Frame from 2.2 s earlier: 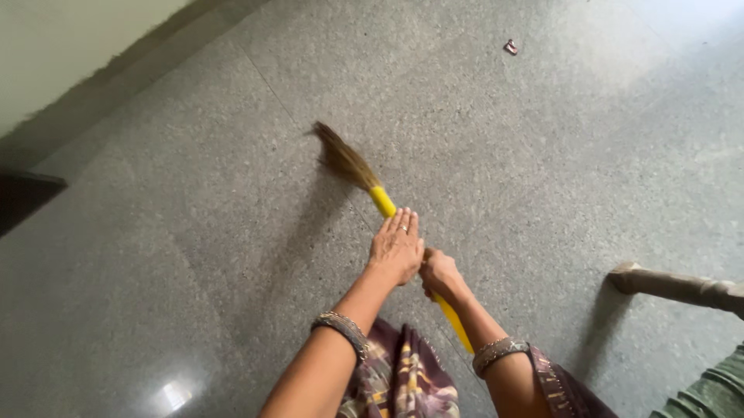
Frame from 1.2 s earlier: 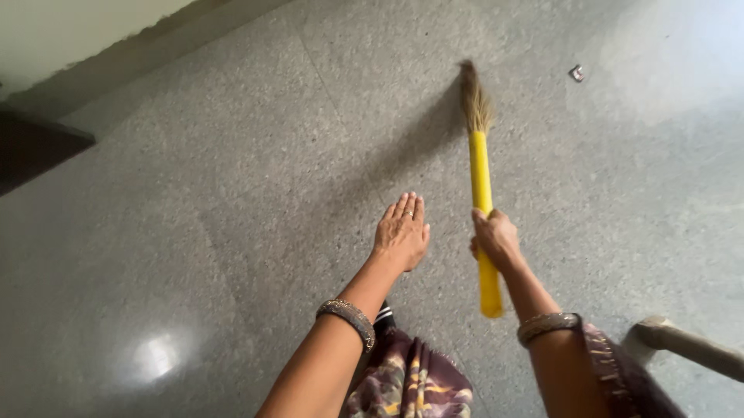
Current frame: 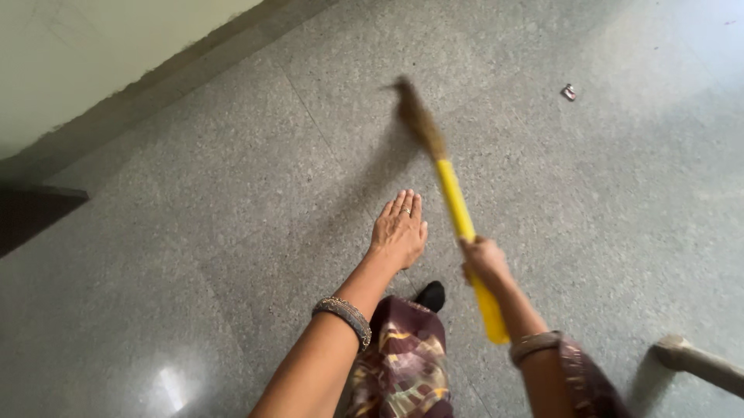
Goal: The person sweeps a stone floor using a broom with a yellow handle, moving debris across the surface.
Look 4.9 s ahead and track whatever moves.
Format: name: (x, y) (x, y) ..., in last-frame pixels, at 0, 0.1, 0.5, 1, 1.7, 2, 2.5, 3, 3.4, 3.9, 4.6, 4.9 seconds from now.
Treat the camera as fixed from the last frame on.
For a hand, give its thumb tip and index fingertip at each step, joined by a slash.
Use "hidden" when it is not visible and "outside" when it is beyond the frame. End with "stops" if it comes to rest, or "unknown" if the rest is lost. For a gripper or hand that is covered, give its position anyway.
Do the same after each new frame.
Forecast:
grass broom with yellow handle: (455, 200) (481, 188) (405, 164) (469, 132) (447, 119) (372, 153) (422, 106) (460, 111) (388, 94) (428, 78) (402, 72) (335, 96)
left hand: (425, 223)/(415, 194) (421, 217)/(411, 187) (430, 200)/(420, 173) (427, 181)/(417, 155) (418, 172)/(406, 148) (405, 176)/(392, 154) (404, 151)/(392, 130) (413, 134)/(403, 111) (395, 124)/(388, 100) (396, 124)/(392, 101) (388, 122)/(383, 97) (376, 128)/(370, 105)
right hand: (463, 238)/(465, 249) (481, 219)/(482, 235) (430, 211)/(430, 224) (466, 170)/(467, 186) (454, 156)/(456, 168) (406, 196)/(410, 205) (417, 146)/(426, 157) (458, 141)/(462, 158) (398, 140)/(400, 154) (421, 115)/(424, 131) (413, 112)/(415, 126) (372, 139)/(377, 138)

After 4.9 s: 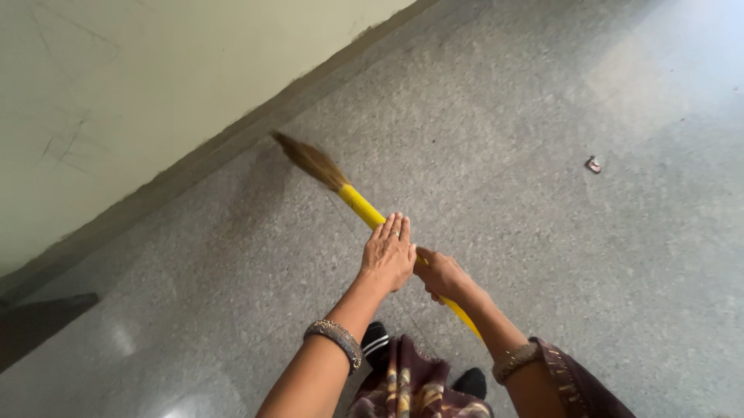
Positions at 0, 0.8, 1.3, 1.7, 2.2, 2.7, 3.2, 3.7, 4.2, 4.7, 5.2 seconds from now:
grass broom with yellow handle: (369, 214) (378, 185) (455, 159) (463, 169) (435, 114) (479, 100) (501, 110) (461, 99) (465, 47) (524, 55) (541, 61)
left hand: (413, 244)/(403, 216) (405, 220)/(395, 193) (417, 198)/(410, 170) (447, 184)/(442, 157) (439, 150)/(434, 125) (448, 129)/(443, 104) (440, 115)/(445, 92) (444, 100)/(454, 80) (456, 82)/(465, 60) (477, 66)/(485, 47) (488, 63)/(495, 47)
right hand: (412, 262)/(414, 254) (400, 243)/(402, 247) (443, 193)/(443, 209) (467, 206)/(465, 219) (439, 155)/(435, 174) (458, 132)/(456, 149) (480, 131)/(472, 146) (445, 129)/(442, 142) (443, 92)/(437, 107) (487, 76)/(482, 91) (511, 79)/(503, 93)

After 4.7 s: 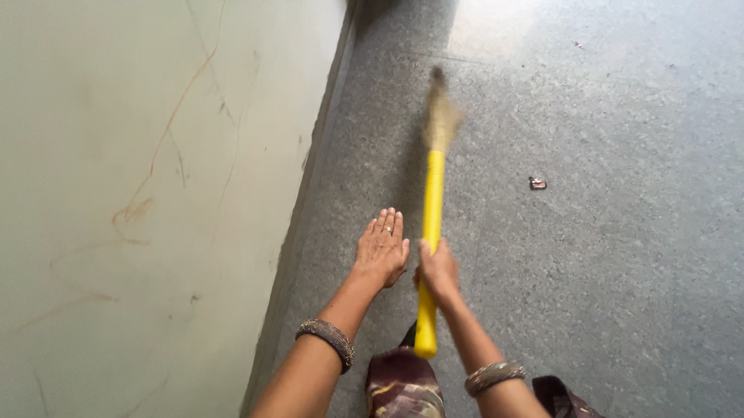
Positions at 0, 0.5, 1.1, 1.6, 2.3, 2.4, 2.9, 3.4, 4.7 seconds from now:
grass broom with yellow handle: (434, 197) (448, 185) (446, 175) (393, 164) (388, 138) (415, 132) (434, 176) (477, 220) (539, 251)
left hand: (407, 240)/(396, 212) (410, 223)/(401, 199) (416, 202)/(407, 178) (394, 182)/(391, 159) (379, 159)/(379, 135) (381, 159)/(381, 136) (418, 178)/(421, 153) (467, 224)/(471, 197) (493, 272)/(507, 245)
right hand: (421, 241)/(425, 248) (439, 222)/(441, 232) (438, 210)/(441, 220) (397, 201)/(400, 210) (383, 167)/(386, 176) (407, 160)/(407, 173) (435, 217)/(448, 220) (481, 267)/(500, 257) (508, 281)/(496, 288)

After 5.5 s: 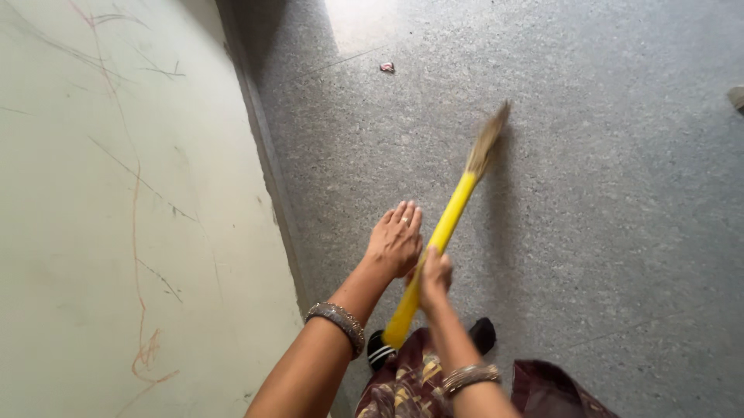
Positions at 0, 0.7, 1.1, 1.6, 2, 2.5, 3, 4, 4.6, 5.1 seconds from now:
grass broom with yellow handle: (452, 214) (427, 225) (446, 157) (488, 149) (449, 133) (448, 100) (440, 83) (444, 129) (397, 110) (399, 104)
small red and white wrapper: (387, 67) (387, 67) (387, 67) (387, 67) (387, 67) (411, 38) (434, 10) outside stops
left hand: (419, 233)/(415, 206) (402, 222)/(399, 195) (419, 202)/(412, 176) (477, 179)/(468, 155) (477, 158)/(466, 134) (454, 139)/(444, 116) (411, 124)/(407, 103) (417, 128)/(416, 108) (385, 102)/(383, 82) (380, 94)/(377, 75)
right hand: (432, 244)/(423, 257) (412, 255)/(405, 266) (451, 198)/(451, 210) (508, 178)/(513, 184) (483, 176)/(488, 185) (463, 142)/(468, 149) (442, 114)/(449, 126) (430, 154)/(425, 167) (390, 131)/(389, 146) (389, 128)/(386, 141)

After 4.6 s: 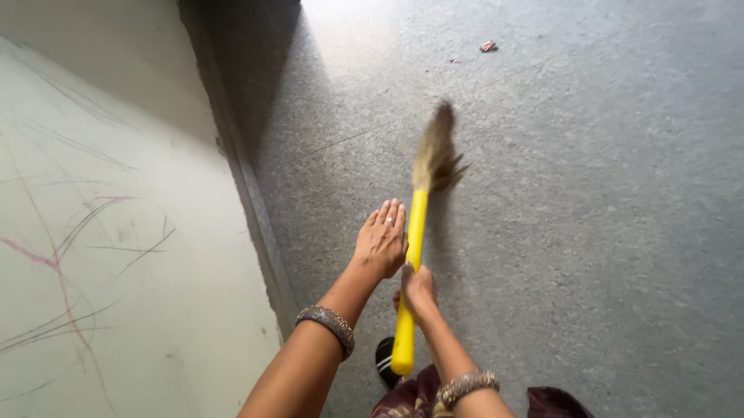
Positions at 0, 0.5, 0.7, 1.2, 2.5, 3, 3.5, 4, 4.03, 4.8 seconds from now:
grass broom with yellow handle: (416, 230) (418, 223) (408, 191) (481, 236) (579, 255) (596, 194) (565, 191) (596, 226) (591, 220) (632, 196)
left hand: (405, 231)/(400, 203) (398, 223)/(394, 196) (402, 218)/(396, 191) (436, 238)/(435, 210) (527, 243)/(529, 212) (554, 235)/(555, 205) (568, 238)/(569, 202) (587, 230)/(584, 201) (586, 227)/(584, 199) (624, 210)/(628, 180)
right hand: (409, 256)/(408, 269) (408, 253)/(404, 263) (399, 220)/(398, 238) (459, 259)/(451, 270) (550, 269)/(527, 278) (576, 235)/(563, 248) (566, 226)/(552, 242) (577, 249)/(562, 260) (576, 245)/(560, 257) (617, 224)/(597, 238)

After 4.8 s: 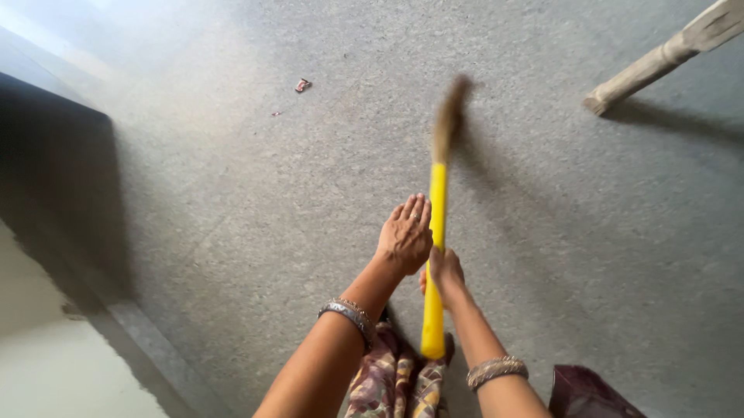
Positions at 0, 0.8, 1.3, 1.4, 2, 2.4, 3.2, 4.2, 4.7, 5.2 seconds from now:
grass broom with yellow handle: (438, 206) (401, 148) (401, 151) (374, 150) (430, 145) (496, 124) (520, 135) (486, 70) (479, 86) (528, 60)
left hand: (427, 230)/(423, 199) (408, 193)/(406, 163) (408, 186)/(406, 158) (402, 182)/(399, 153) (417, 161)/(413, 132) (445, 146)/(441, 118) (480, 138)/(476, 111) (474, 99)/(468, 72) (470, 85)/(467, 58) (487, 67)/(486, 42)
right hand: (435, 239)/(428, 255) (410, 194)/(402, 207) (402, 206)/(400, 220) (394, 194)/(388, 211) (430, 177)/(428, 190) (482, 150)/(475, 163) (506, 152)/(495, 165) (499, 101)/(492, 123) (476, 113)/(471, 130) (525, 77)/(514, 90)

